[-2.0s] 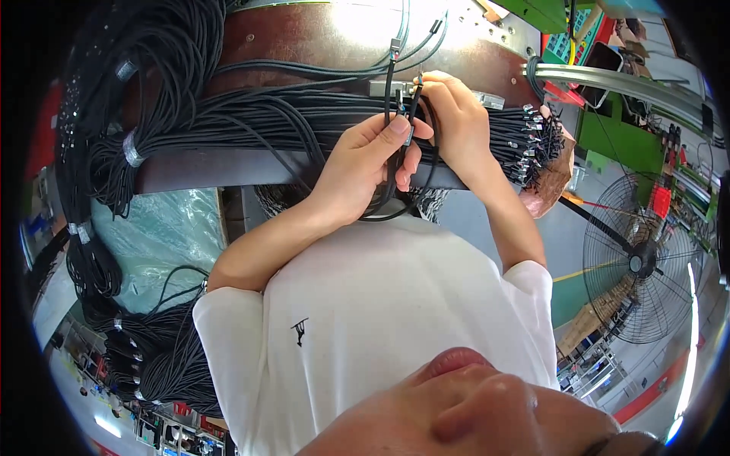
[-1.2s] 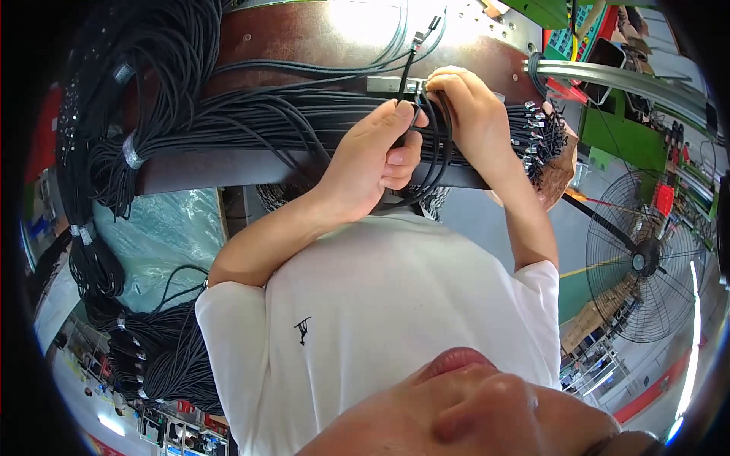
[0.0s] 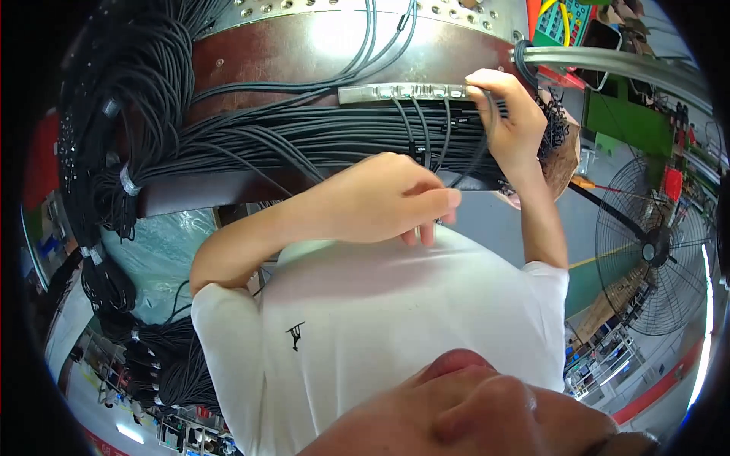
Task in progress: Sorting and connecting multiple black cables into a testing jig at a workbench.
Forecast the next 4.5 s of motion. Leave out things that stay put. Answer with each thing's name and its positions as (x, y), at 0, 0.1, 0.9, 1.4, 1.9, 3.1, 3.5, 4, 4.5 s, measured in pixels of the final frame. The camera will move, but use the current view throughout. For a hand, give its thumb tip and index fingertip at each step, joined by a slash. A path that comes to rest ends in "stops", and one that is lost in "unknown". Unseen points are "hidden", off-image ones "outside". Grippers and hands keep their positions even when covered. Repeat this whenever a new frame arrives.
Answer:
slotted metal jig bar: hidden hidden hidden (315, 14) (394, 15) stops
bunch of black cables: (433, 171) (418, 194) (390, 207) (390, 207) (349, 200) (343, 79) (344, 81) (351, 83) (321, 81)
bunch of black cables: (340, 78) (340, 78) (399, 30) (187, 85) hidden hidden hidden hidden hidden
left hand: (449, 190)/(442, 212) (418, 135)/(422, 145) outside (144, 40)/(137, 67) (255, 83)/(290, 107) outside outside outside (268, 204)/(267, 198)
right hand: (462, 93)/(466, 80) (462, 98)/(466, 90) outside (361, 29)/(347, 6) (419, 102)/(416, 83) outside outside outside (480, 193)/(487, 176)

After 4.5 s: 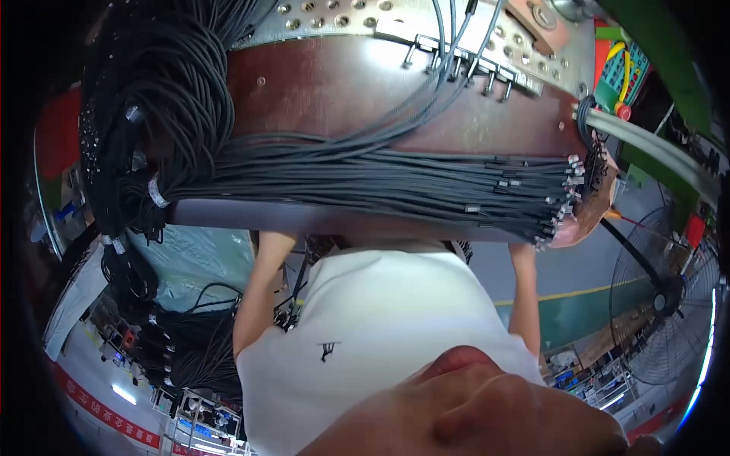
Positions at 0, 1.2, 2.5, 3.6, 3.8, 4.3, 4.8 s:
slotted metal jig bar: (461, 57) (461, 57) (499, 85) (462, 161) (452, 168) (458, 165) (455, 146)
bunch of black cables: hidden hidden (467, 216) (425, 235) (436, 250) (447, 249) (452, 250)
left hand: (303, 220)/(302, 213) (455, 253)/(485, 207) (491, 213)/(494, 210) (436, 199)/(455, 213) (459, 213)/(474, 234) (472, 215)/(482, 243) (492, 216)/(486, 251)
right hand: (510, 222)/(518, 207) (495, 101)/(514, 64) (490, 86)/(499, 66) (455, 152)/(453, 140) (479, 147)/(482, 138) (481, 153)/(479, 148) (500, 147)/(499, 138)

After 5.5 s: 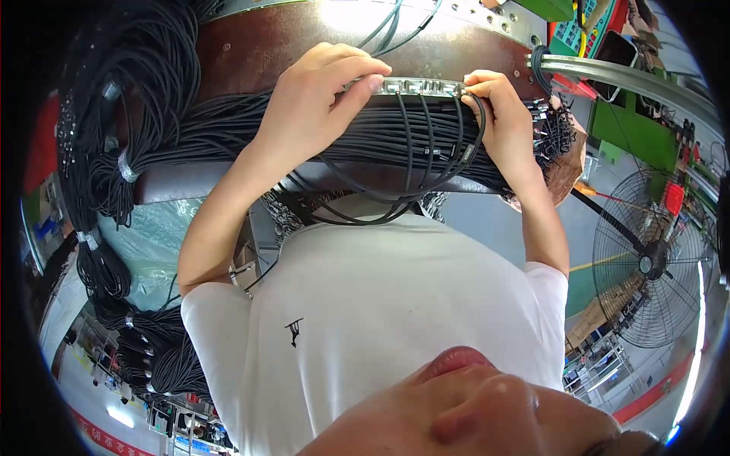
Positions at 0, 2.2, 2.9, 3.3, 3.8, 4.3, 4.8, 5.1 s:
slotted metal jig bar: hidden (375, 5) (406, 24) stops
slotted metal jig bar: (413, 87) (410, 101) hidden hidden hidden hidden hidden hidden
bunch of black cables: (386, 40) (91, 81) hidden hidden hidden hidden hidden hidden
bunch of black cables: (405, 201) (384, 206) (394, 50) (365, 62) (364, 74) (358, 71) (359, 59) (359, 59)
right hand: (470, 96)/(474, 88) (404, 13)/outside outside outside outside outside (473, 196)/(477, 180) (473, 183)/(474, 170)

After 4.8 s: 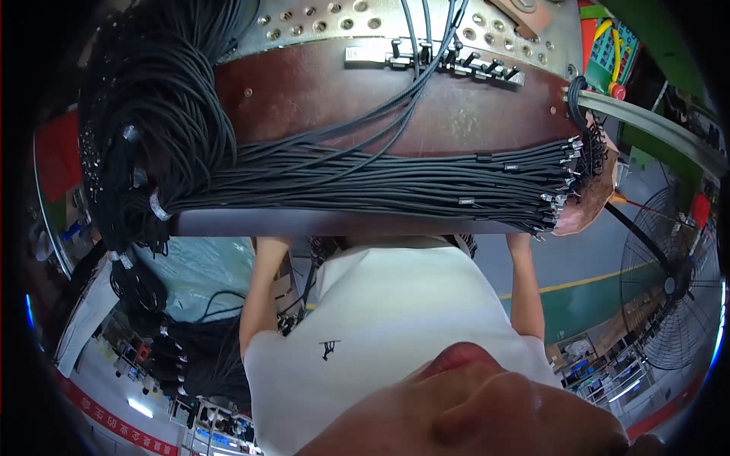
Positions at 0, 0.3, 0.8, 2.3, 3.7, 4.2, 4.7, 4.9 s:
slotted metal jig bar: (436, 60) (436, 60) (436, 60) (436, 60) (456, 136) (449, 135) (441, 127) (435, 123)
bunch of black cables: hidden hidden hidden (489, 183) (399, 188) (404, 229) (352, 264) (400, 268)
left hand: (292, 219)/(290, 213) (297, 202)/(295, 193) (310, 213)/(306, 199) (518, 183)/(490, 181) (415, 173)/(421, 169) (401, 183)/(420, 194) (248, 227)/(291, 207) (388, 236)/(419, 257)
right hand: (504, 216)/(508, 201) (503, 205)/(505, 192) (523, 202)/(524, 187) (510, 212)/(518, 200) (457, 153)/(458, 139) (430, 138)/(435, 130) (466, 125)/(469, 124) (451, 127)/(458, 128)

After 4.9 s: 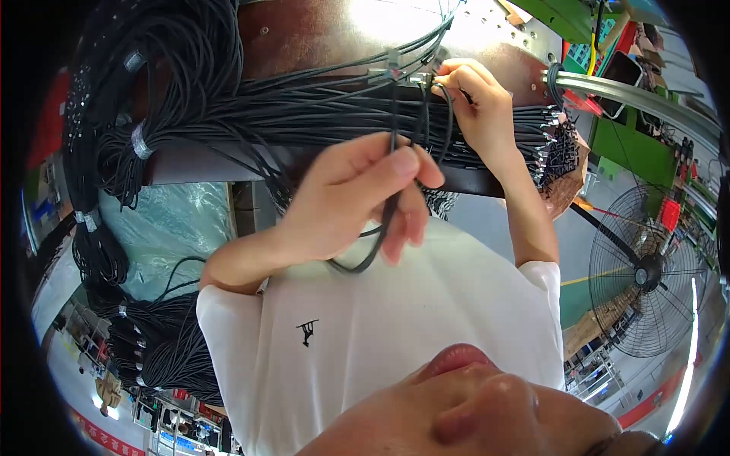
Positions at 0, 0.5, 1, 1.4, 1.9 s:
bunch of black cables: (371, 66) (371, 66) (371, 66) (371, 66) (392, 56)
bunch of black cables: (394, 205) (422, 192) (418, 194) (435, 205) (401, 199)
left hand: (398, 138)/(423, 172) (447, 135)/(451, 158) (460, 130)/(457, 167) (458, 167)/(443, 173) outside
right hand: (444, 87)/(452, 86) (480, 89)/(480, 79) (475, 96)/(479, 84) (483, 96)/(486, 90) (488, 102)/(480, 88)

